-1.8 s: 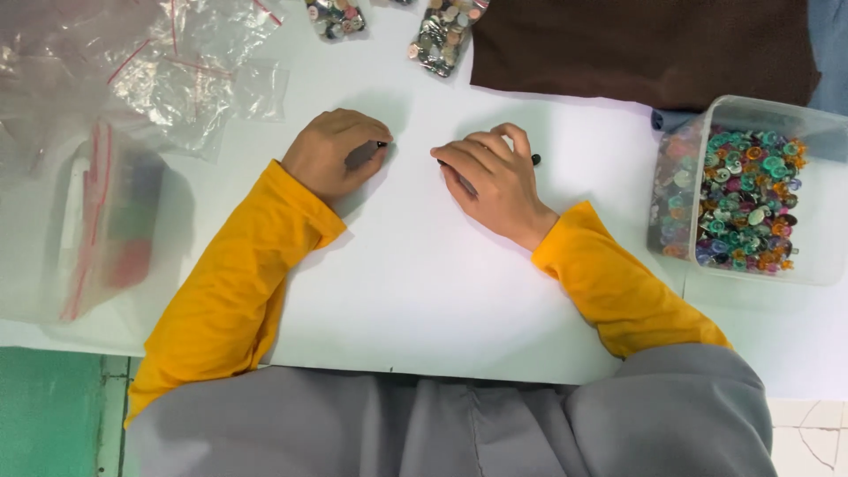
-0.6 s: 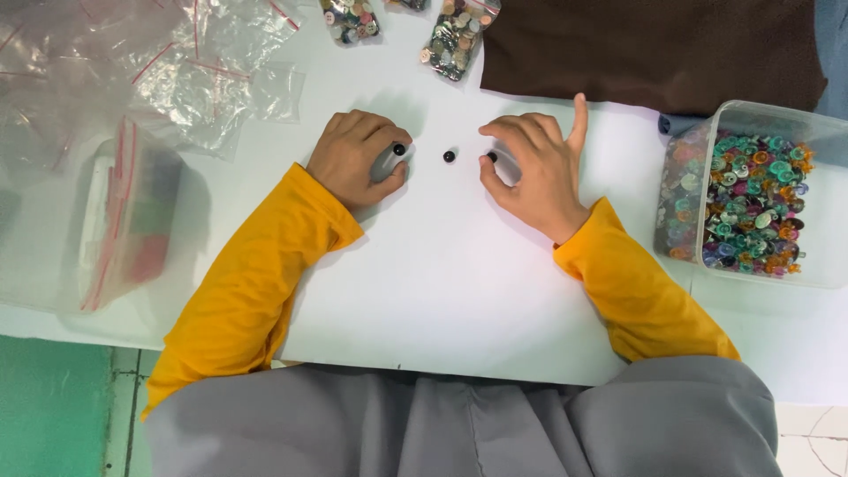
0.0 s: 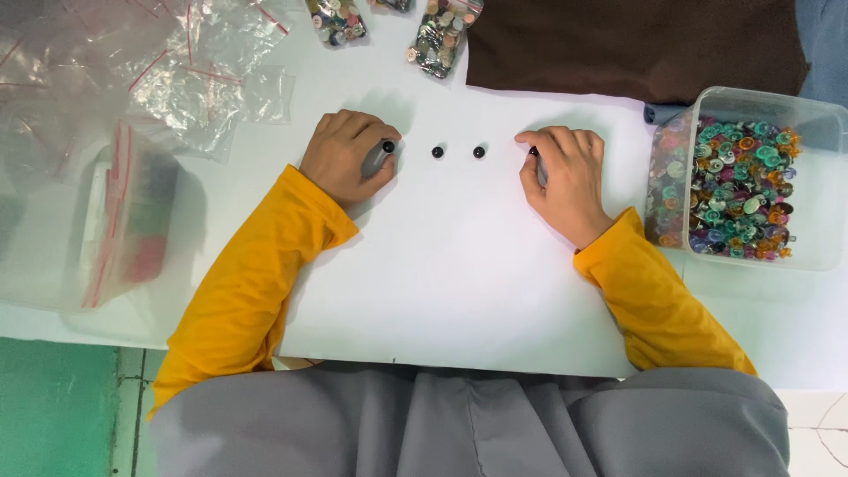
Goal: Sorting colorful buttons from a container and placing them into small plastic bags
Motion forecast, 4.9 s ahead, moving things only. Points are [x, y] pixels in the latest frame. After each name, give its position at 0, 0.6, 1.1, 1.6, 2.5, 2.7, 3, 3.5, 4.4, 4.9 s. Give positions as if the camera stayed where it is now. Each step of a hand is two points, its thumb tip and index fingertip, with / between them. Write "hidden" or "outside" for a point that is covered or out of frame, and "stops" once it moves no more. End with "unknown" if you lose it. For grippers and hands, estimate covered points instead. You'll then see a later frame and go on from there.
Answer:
left hand: [392, 158]/[394, 135] [664, 222]/[716, 205] [671, 204]/[725, 132] [731, 151]/[766, 129] [656, 174]/[707, 141] [659, 171]/[697, 148] [680, 166]/[705, 143] [709, 146]/[739, 125] [696, 135]/[734, 129] [692, 152]/[695, 160]
right hand: [530, 156]/[517, 140] [714, 198]/[731, 179] [721, 204]/[761, 148] [808, 163]/[801, 144] [730, 194]/[713, 183] [778, 182]/[768, 161] outside/[829, 151] outside/[836, 149] [795, 184]/[781, 147] [795, 181]/[779, 152]

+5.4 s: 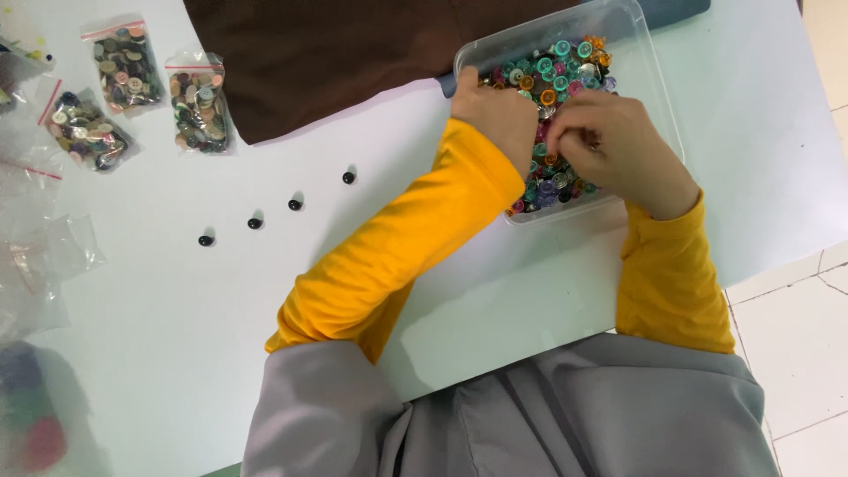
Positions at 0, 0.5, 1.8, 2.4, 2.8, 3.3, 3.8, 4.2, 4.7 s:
round black button: hidden hidden [361, 215] [295, 226] [307, 210] [317, 209] [311, 214] stops
round black button: hidden hidden [429, 258] [351, 194] [358, 190] stops
left hand: [499, 129]/[507, 151] [488, 100]/[505, 101] [373, 225]/[363, 197] [301, 229]/[292, 208] [310, 218]/[291, 188] [325, 213]/[304, 187] [339, 240]/[284, 192] [535, 173]/[527, 98] [523, 123]/[527, 86]
right hand: [570, 133]/[554, 156] [582, 116]/[556, 101] [414, 261]/[414, 253] [348, 200]/[331, 195] [347, 198]/[332, 174] [346, 195]/[341, 181] [346, 228]/[335, 200] [545, 141]/[550, 69] [543, 162]/[549, 105]

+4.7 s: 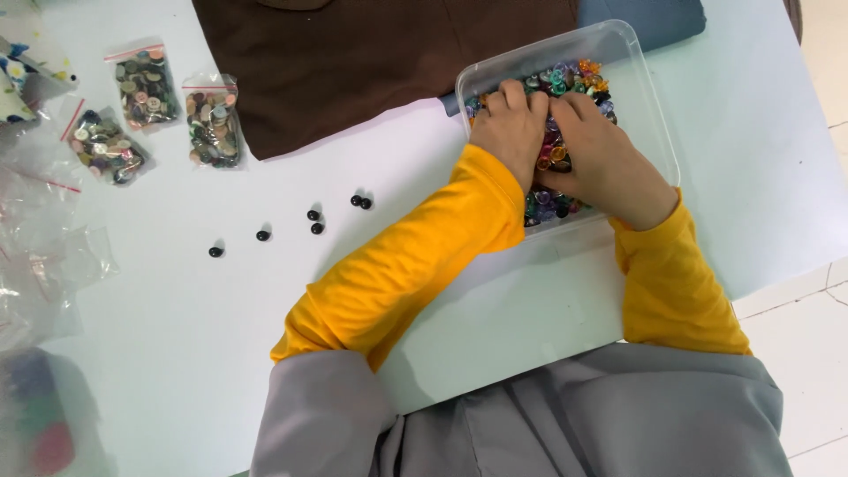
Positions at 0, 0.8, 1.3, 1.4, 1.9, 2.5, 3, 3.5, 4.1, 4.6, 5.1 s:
left hand: [522, 140]/[526, 105] [526, 111]/[538, 101] [534, 109]/[559, 76] [525, 119]/[546, 83] [529, 133]/[517, 101] [542, 151]/[523, 114] [542, 141]/[525, 101] [530, 124]/[532, 104] [529, 89]/[544, 79] [563, 112]/[568, 72] [567, 85]/[567, 60]
right hand: [540, 178]/[546, 123] [576, 112]/[559, 104] [586, 98]/[582, 77] [589, 104]/[582, 80] [665, 70]/[625, 91] [571, 147]/[569, 116] [597, 129]/[582, 84] [567, 126]/[559, 100] [579, 117]/[568, 79] [584, 96]/[593, 47] [581, 95]/[586, 72]

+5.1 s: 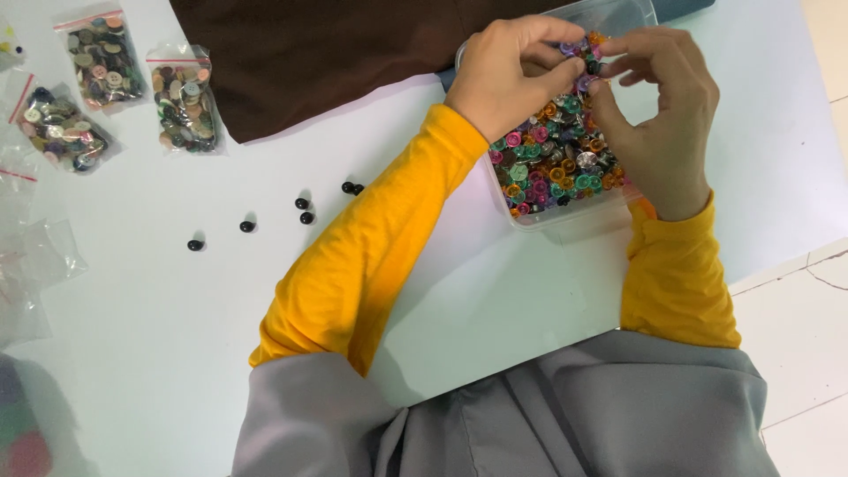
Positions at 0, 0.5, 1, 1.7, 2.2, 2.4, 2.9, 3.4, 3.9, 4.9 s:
round black button: hidden hidden [552, 83] [211, 280] [204, 267] [201, 258] [225, 248] stops
round black button: hidden hidden [603, 81] [389, 182] [253, 246] [253, 239] [262, 236] [261, 243] [266, 238] [278, 227]
left hand: [581, 66]/[580, 38] [557, 80]/[555, 57] [557, 93]/[555, 78] [216, 276]/[207, 272] [216, 265]/[159, 235] [209, 258]/[187, 238] [231, 246]/[219, 228] [234, 250]/[212, 225] [271, 290]/[241, 272] [512, 114]/[541, 62]
right hand: [597, 77]/[605, 52] [581, 141]/[576, 118] [609, 93]/[604, 71] [266, 275]/[260, 275] [241, 255]/[217, 238] [232, 251]/[220, 235] [243, 246]/[236, 237] [240, 253]/[235, 240] [351, 224]/[360, 212] [577, 116]/[585, 63]

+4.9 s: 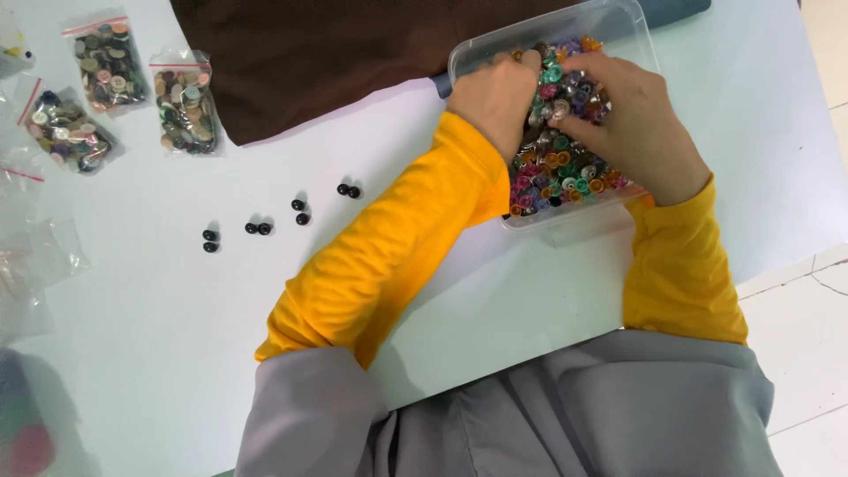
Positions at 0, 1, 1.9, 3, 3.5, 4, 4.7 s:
left hand: [498, 117]/[525, 66] [504, 142]/[522, 134] [532, 90]/[561, 46] [529, 155]/[536, 133] [509, 126]/[530, 105] [507, 183]/[510, 191] [504, 121]/[509, 138]
right hand: [558, 120]/[564, 67] [572, 178]/[582, 101] [599, 90]/[590, 49] [557, 206]/[550, 180] [587, 143]/[541, 118] [561, 191]/[538, 182] [519, 163]/[520, 159]

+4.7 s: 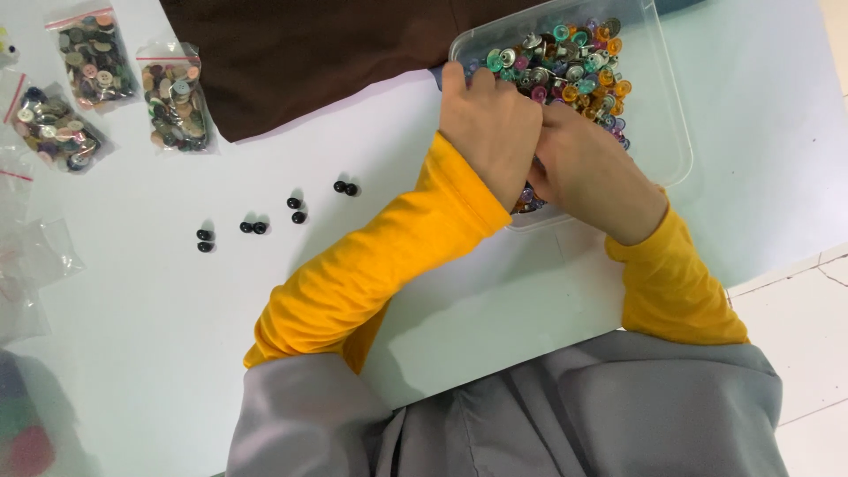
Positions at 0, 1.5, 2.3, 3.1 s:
left hand: [508, 116]/[514, 134] [534, 101]/[539, 119] [525, 68]/[552, 58] [85, 269]/[77, 254]
right hand: [524, 160]/[525, 155] [576, 109]/[570, 100] [569, 133]/[570, 114] [240, 275]/[220, 274]

